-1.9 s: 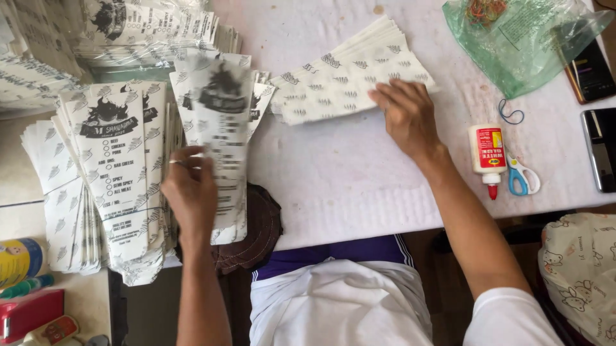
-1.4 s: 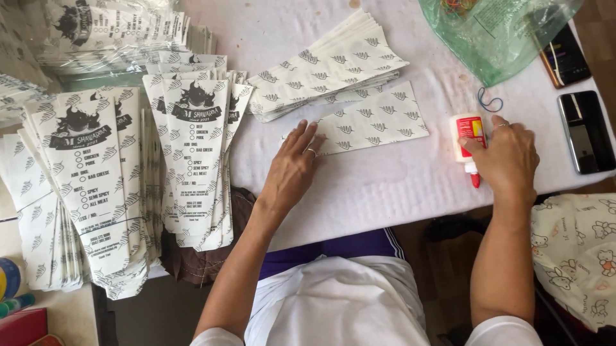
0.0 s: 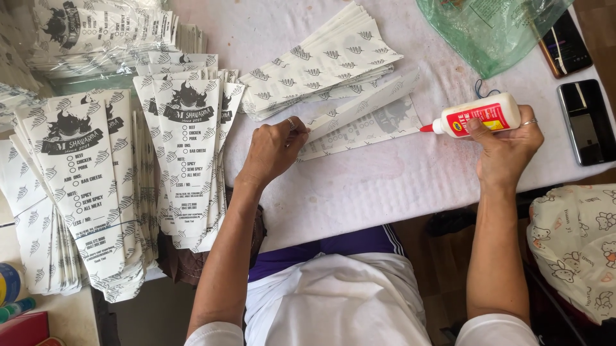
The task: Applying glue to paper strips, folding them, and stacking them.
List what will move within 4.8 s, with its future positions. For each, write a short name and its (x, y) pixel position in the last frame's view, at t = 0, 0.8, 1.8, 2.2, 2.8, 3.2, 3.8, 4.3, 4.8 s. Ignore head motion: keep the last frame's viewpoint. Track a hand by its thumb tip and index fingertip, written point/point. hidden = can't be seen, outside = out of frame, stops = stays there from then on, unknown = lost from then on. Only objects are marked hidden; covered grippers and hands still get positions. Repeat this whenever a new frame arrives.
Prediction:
white glue bottle with red cap: (475, 118) (322, 144) (467, 139) (467, 139) (467, 139) (467, 139) (465, 135) (394, 137) (483, 127)
printed paper wrapper: (350, 120) (347, 118) (346, 127) (343, 126) (320, 212) (190, 157) stops
printed paper wrapper: (323, 67) (323, 67) (323, 67) (323, 67) (327, 75) (344, 129) (354, 127) stops
left hand: (302, 133)/(302, 137) (299, 134)/(299, 131) (307, 179)/(314, 154) (341, 173)/(333, 131) (299, 212)/(296, 192) (180, 168)/(165, 151) (315, 157)/(316, 142) (303, 137)/(301, 137) (300, 135)/(301, 135)
right hand: (466, 119)/(495, 115) (324, 153)/(343, 131) (386, 159)/(406, 126) (406, 117)/(422, 111) (361, 79)/(342, 76) (405, 138)/(399, 122) (450, 139)/(470, 127) (380, 146)/(407, 130) (472, 130)/(506, 123)

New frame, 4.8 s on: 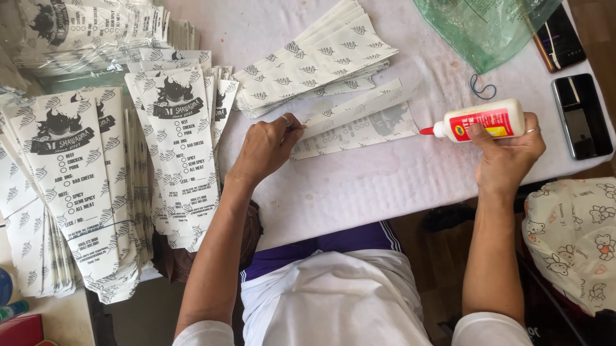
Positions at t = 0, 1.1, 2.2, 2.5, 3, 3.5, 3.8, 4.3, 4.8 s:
white glue bottle with red cap: (478, 122) (378, 127) (458, 132) stops
printed paper wrapper: (346, 122) (336, 124) (337, 126) (339, 126) (342, 122) (339, 125) (339, 128) (345, 176) (199, 160)
printed paper wrapper: (320, 65) (320, 65) (320, 65) (320, 65) (320, 65) (320, 65) (320, 65) (320, 65) (338, 128)
left hand: (296, 132)/(297, 131) (299, 148)/(297, 143) (310, 169)/(307, 163) (295, 181)/(297, 162) (331, 145)/(320, 119) (311, 165)/(282, 133) (313, 181)/(266, 167) (352, 248)/(338, 185) (177, 184)/(163, 177)
right hand: (468, 125)/(501, 117) (379, 127)/(406, 106) (378, 141)/(372, 127) (384, 163)/(393, 134) (331, 134)/(325, 111) (366, 142)/(370, 112) (387, 163)/(422, 130) (347, 88)/(339, 51) (361, 137)/(345, 128)

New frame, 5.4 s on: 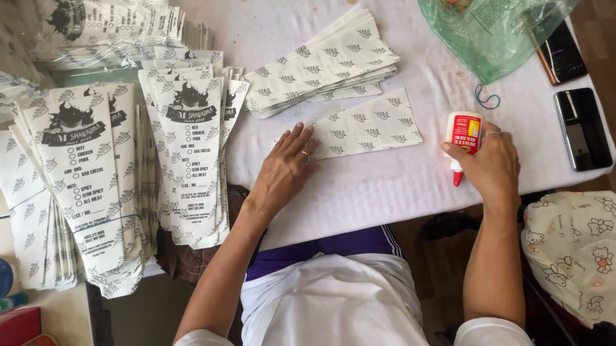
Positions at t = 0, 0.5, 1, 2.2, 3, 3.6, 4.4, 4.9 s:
white glue bottle with red cap: (463, 139) (443, 135) (404, 136) (321, 153) (465, 141) stops
left hand: (316, 162)/(316, 140) (305, 165)/(305, 150) (296, 143)/(296, 142) (291, 137)/(291, 138) (305, 163)/(303, 163) (304, 162)/(303, 163) (303, 171)/(301, 163) (314, 149)/(318, 140)
right hand: (444, 146)/(486, 126) (439, 144)/(459, 131) (396, 146)/(421, 130) (313, 166)/(328, 144) (402, 139)/(398, 140) (385, 140)/(383, 143) (367, 145)/(365, 139) (361, 150)/(357, 132)

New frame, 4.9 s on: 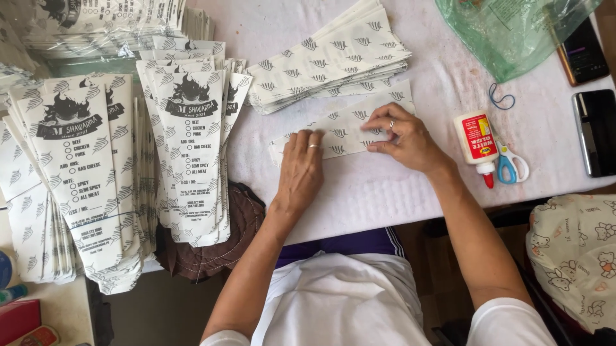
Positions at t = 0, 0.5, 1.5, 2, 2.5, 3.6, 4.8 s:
white glue bottle with red cap: (477, 142) (477, 142) (477, 142) (477, 142) (474, 138) (488, 126) (346, 133)
printed paper wrapper: (346, 127) (344, 129) (355, 189) (198, 140) (183, 149) stops
printed paper wrapper: (331, 62) (331, 62) (331, 62) (338, 82) (358, 125) stops
left hand: (317, 146)/(322, 137) (305, 153)/(301, 132) (353, 252)/(347, 196) (177, 158)/(179, 156) (318, 155)/(319, 134) (310, 132)/(312, 130) (312, 138)/(312, 133)
right hand: (366, 149)/(363, 129) (397, 112)/(392, 94) (386, 117)/(404, 81) (368, 98)/(358, 98) (473, 142)/(505, 116) (472, 129)/(508, 120) (342, 140)/(359, 119)

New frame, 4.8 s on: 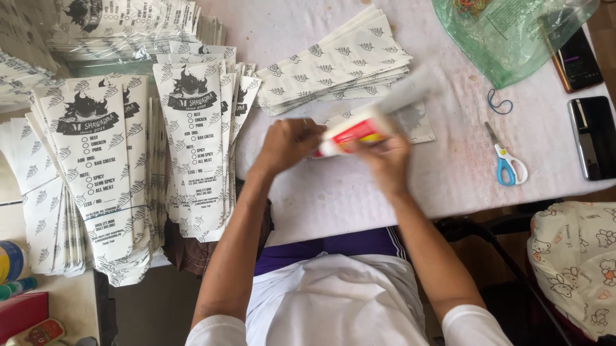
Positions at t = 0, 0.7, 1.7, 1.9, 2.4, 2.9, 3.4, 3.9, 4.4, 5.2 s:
white glue bottle with red cap: (353, 135) (474, 146) (474, 146) (474, 146) (474, 146) (474, 146) (474, 146) (474, 146) (474, 146) (459, 135)
printed paper wrapper: (366, 123) (361, 126) (360, 127) (363, 125) (365, 127) (361, 130) (361, 130) (343, 220) (203, 156) (202, 156)
printed paper wrapper: (335, 65) (335, 65) (335, 65) (335, 65) (335, 65) (335, 65) (335, 65) (335, 65) (356, 129) (358, 127)
left hand: (320, 139)/(320, 134) (329, 158)/(331, 155) (333, 164)/(330, 161) (345, 148)/(336, 148) (342, 150)/(345, 119) (298, 164)/(295, 144) (383, 181)/(353, 125) (329, 237)/(329, 240) (199, 163)/(161, 145) (321, 150)/(326, 138)
right hand: (350, 141)/(366, 121) (407, 140)/(402, 137) (406, 133)/(413, 135) (369, 144)/(370, 143) (377, 130)/(371, 113) (402, 110)/(414, 87) (413, 109)/(420, 81) (353, 91)/(347, 63) (389, 149)/(386, 133) (454, 141)/(472, 127)

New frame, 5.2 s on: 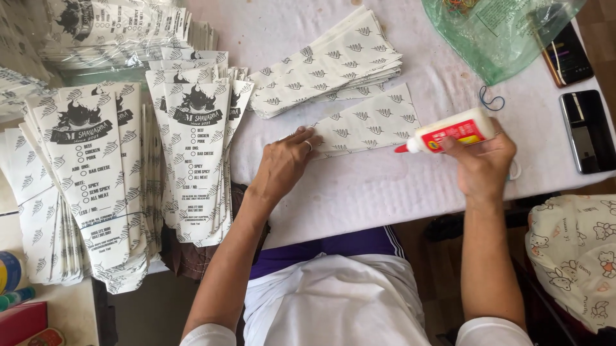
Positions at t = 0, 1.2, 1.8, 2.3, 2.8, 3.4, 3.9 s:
white glue bottle with red cap: (450, 133) (431, 132) (332, 136) (461, 135) stops
printed paper wrapper: (350, 128) (349, 125) (349, 120) (352, 129) (349, 130) (350, 212) (195, 150)
printed paper wrapper: (327, 67) (327, 67) (327, 67) (327, 67) (327, 67) (327, 67) (350, 127)
left hand: (314, 151)/(319, 139) (303, 135)/(303, 134) (301, 135)/(303, 131) (316, 177)/(321, 155) (288, 187)/(294, 165) (350, 231)/(356, 197) (184, 149)/(158, 137)
right hand: (445, 138)/(463, 125) (423, 136)/(449, 124) (332, 143)/(347, 125) (468, 138)/(465, 115) (402, 163)/(426, 132) (355, 95)/(350, 67) (375, 134)/(360, 131)

